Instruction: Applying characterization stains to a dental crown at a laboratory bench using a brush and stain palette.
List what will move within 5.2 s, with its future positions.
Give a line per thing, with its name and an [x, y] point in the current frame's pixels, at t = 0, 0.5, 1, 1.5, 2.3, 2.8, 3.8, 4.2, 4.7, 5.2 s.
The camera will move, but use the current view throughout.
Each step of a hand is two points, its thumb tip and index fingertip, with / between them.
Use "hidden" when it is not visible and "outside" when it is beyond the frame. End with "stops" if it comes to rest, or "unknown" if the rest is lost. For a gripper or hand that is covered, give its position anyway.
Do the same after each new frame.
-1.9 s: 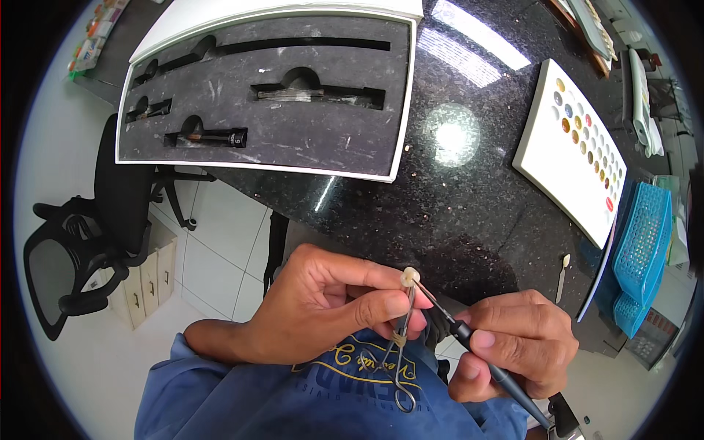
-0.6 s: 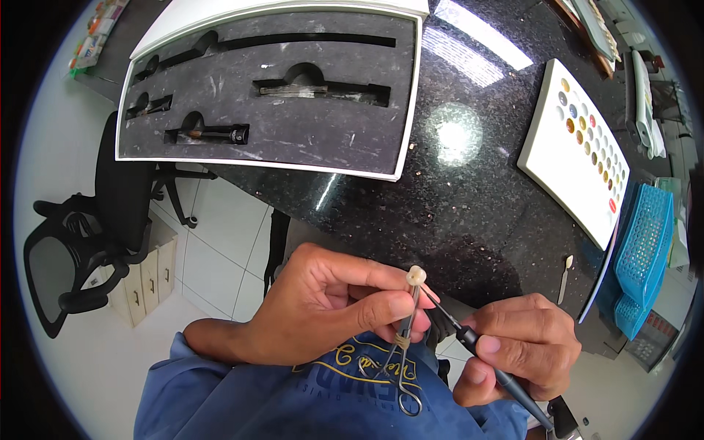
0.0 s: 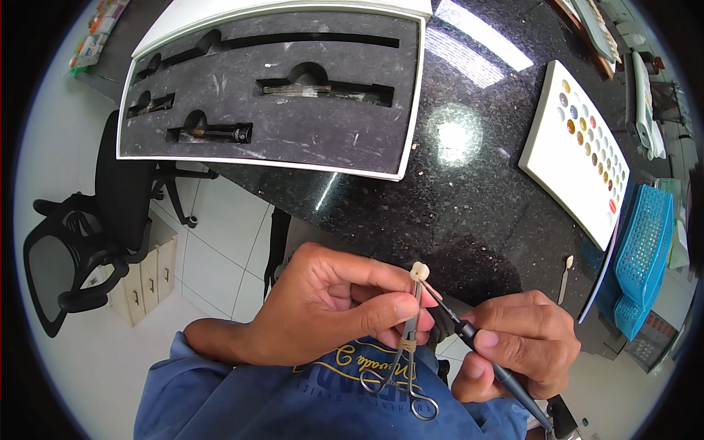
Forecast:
fine stain brush with dark blue handle: [485, 352] [488, 357] [484, 356] [543, 349] [509, 357] [510, 357] [508, 355] [510, 353] [538, 354] [485, 364]
left hand: [409, 304]/[424, 298] [411, 305]/[428, 299] [409, 304]/[426, 298] [410, 307]/[421, 300] [419, 323]/[428, 295] [416, 322]/[427, 297] [420, 322]/[428, 294] [420, 324]/[428, 296] [413, 318]/[423, 292] [408, 301]/[421, 299]
right hand: [462, 348]/[490, 335] [464, 352]/[488, 343] [458, 352]/[483, 340] [517, 388]/[556, 332] [485, 355]/[512, 343] [484, 354]/[514, 341] [482, 356]/[512, 343] [483, 352]/[514, 341] [501, 374]/[535, 346] [453, 353]/[488, 350]

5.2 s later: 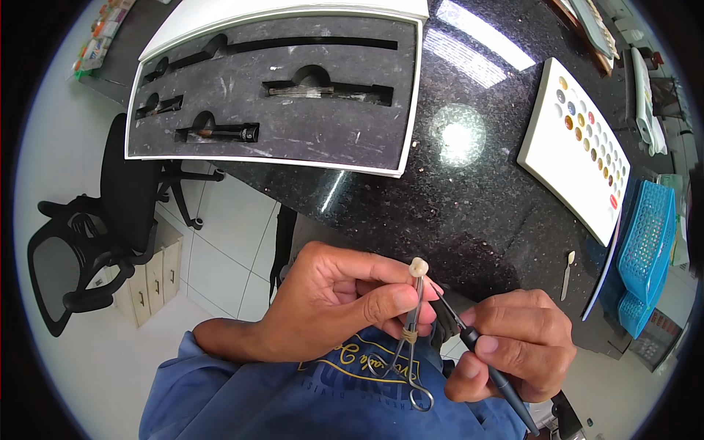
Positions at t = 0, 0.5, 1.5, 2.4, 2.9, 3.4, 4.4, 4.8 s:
metal forceps clamping a dental crown: [410, 332] [414, 333] hidden [419, 305] [412, 306] stops
fine stain brush with dark blue handle: [485, 356] [480, 353] [492, 351] [476, 393] [525, 365] [518, 354] [513, 356] [508, 357]
right hand: [454, 346]/[488, 342] [455, 341]/[479, 340] [467, 350]/[487, 333] [445, 383]/[454, 378] [488, 358]/[517, 349] [480, 340]/[512, 337] [466, 349]/[500, 339] [463, 350]/[496, 337]

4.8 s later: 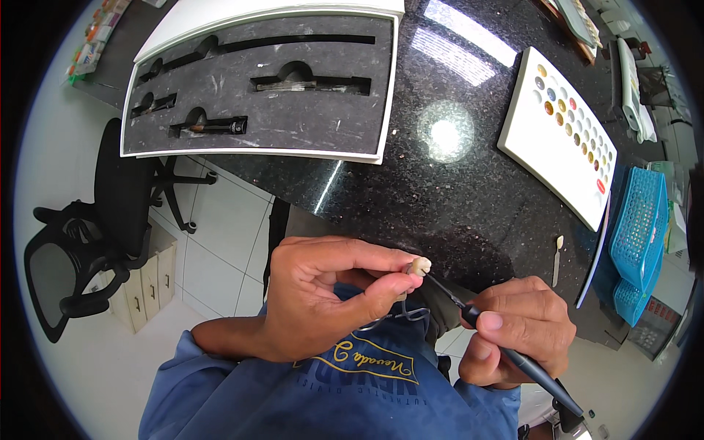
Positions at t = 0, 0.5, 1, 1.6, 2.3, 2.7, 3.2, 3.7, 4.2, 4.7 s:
metal forceps clamping a dental crown: [401, 297] [401, 299] [390, 311] [388, 320] [389, 321] [390, 321] [391, 321] [392, 321] [447, 323] [452, 340]
fine stain brush with dark blue handle: [498, 339] [499, 358] [508, 382] [527, 329] [475, 327] [477, 327] [471, 331] [572, 371] [561, 303] [498, 385]
tooth shade guide tab: [557, 261] [557, 261] [557, 261] [557, 261] [557, 261] [557, 261] [557, 261] [557, 261] [551, 254] [513, 355]
left hand: [396, 276]/[407, 266] [396, 276]/[406, 266] [397, 275]/[416, 267] [397, 269]/[413, 278] [395, 272]/[422, 273] [396, 275]/[422, 273] [393, 275]/[420, 273] [397, 293]/[407, 290] [454, 307]/[459, 303] [477, 323]/[474, 328]
right hand: [452, 334]/[484, 319] [461, 363]/[481, 354] [459, 368]/[471, 353] [489, 320]/[516, 301] [443, 309]/[466, 301] [448, 310]/[468, 299] [440, 313]/[461, 303] [562, 315]/[582, 307] [558, 282]/[570, 282] [512, 363]/[515, 358]

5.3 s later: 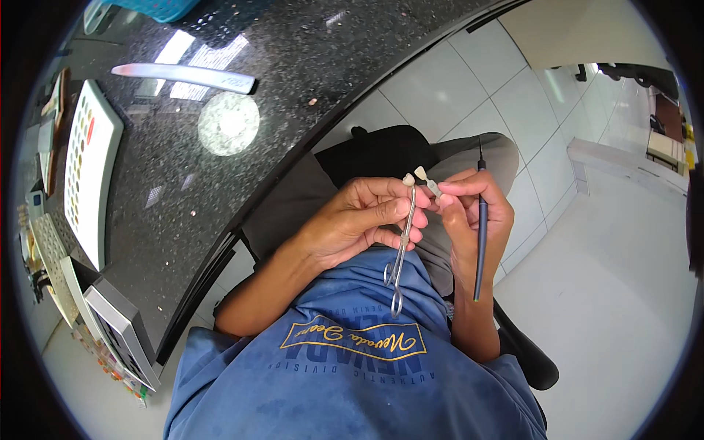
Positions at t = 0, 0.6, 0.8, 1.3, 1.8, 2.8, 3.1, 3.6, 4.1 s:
metal forceps clamping a dental crown: [404, 242] [404, 241] [402, 243] [394, 258] [361, 302] [214, 378] [199, 381] [206, 374] [206, 372]
fine stain brush with dark blue handle: [482, 223] [487, 220] [487, 220] [485, 230] [467, 276] hidden hidden hidden hidden
tooth shade guide tab: [430, 184] [433, 185] [432, 186] [426, 195] [394, 229] [140, 184] stops
left hand: [404, 200]/[425, 201] [406, 199]/[429, 203] [403, 201]/[427, 203] [395, 214]/[419, 217] [359, 257]/[385, 256] [205, 364]/[203, 357] [197, 375]/[194, 367] [200, 370]/[205, 364] [200, 367]/[205, 359]
right hand: [444, 194]/[445, 187] [444, 197]/[448, 187] [442, 198]/[446, 187] [438, 209]/[443, 198] [414, 244]/[419, 234] unknown

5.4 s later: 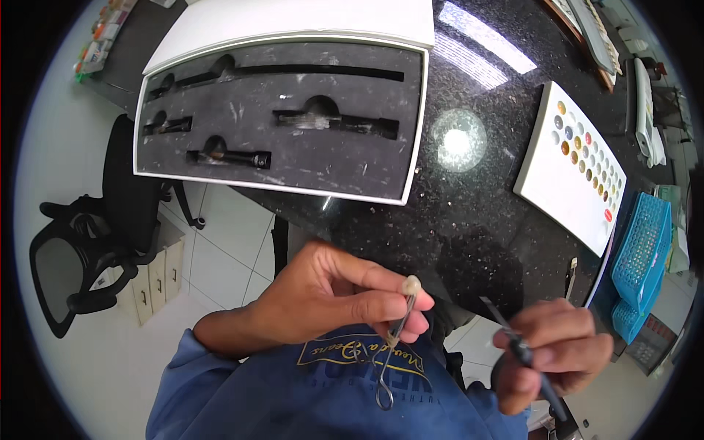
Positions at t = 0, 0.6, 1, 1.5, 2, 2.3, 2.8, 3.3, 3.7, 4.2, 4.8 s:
metal forceps clamping a dental crown: [393, 339] [395, 342] [395, 345] [395, 346] [399, 346] [398, 346] [396, 346] [384, 343] [371, 347] stops
fine stain brush with dark blue handle: [526, 357] [478, 367] [479, 368] [473, 370] [470, 372] [473, 370] [475, 370] [584, 372] [671, 161] [656, 142] [654, 142]
left hand: [405, 310]/[423, 306] [405, 307]/[419, 302] [402, 311]/[426, 300] [402, 310]/[426, 299] [405, 312]/[429, 298] [403, 314]/[427, 300] [405, 313]/[419, 304] [398, 319]/[403, 311] [373, 324]/[387, 316] [365, 327]/[384, 320] [370, 326]/[375, 321]
right hand: [514, 390]/[557, 356] [444, 362]/[484, 361] [460, 369]/[492, 363] [450, 367]/[480, 364] [450, 367]/[477, 367] [451, 366]/[479, 365] [454, 367]/[479, 367] [564, 398]/[599, 339] [654, 140]/[643, 138] [625, 129]/[618, 134] [622, 129]/[616, 134]

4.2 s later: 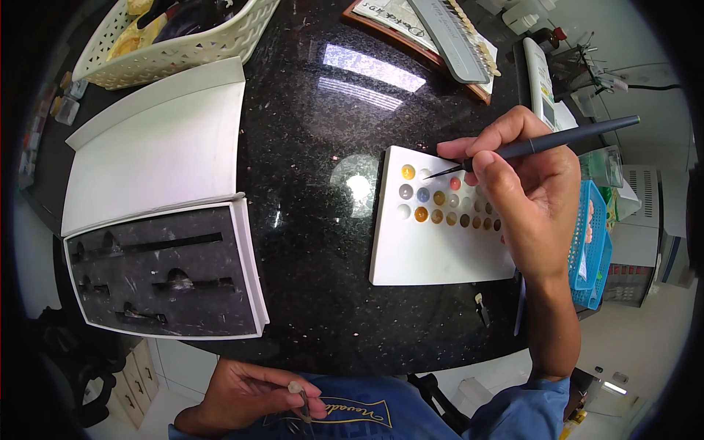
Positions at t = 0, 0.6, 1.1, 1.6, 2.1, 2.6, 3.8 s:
metal forceps clamping a dental crown: [305, 411] [305, 410] [303, 416] [291, 421] [323, 403] [326, 400] hidden
fine stain brush with dark blue handle: [532, 145] [530, 146] [560, 191] [443, 386] [421, 398] [419, 398] [415, 402]
left hand: [296, 398]/[311, 388] [301, 396]/[306, 390] [296, 397]/[313, 385] [292, 382]/[329, 383] [313, 385]/[332, 368] [324, 389]/[335, 373] unknown
right hand: [484, 152]/[480, 158] [481, 153]/[477, 158] [541, 187]/[524, 183] [425, 394]/[433, 354] [388, 392]/[406, 379] [387, 395]/[408, 377] [382, 399]/[406, 381]

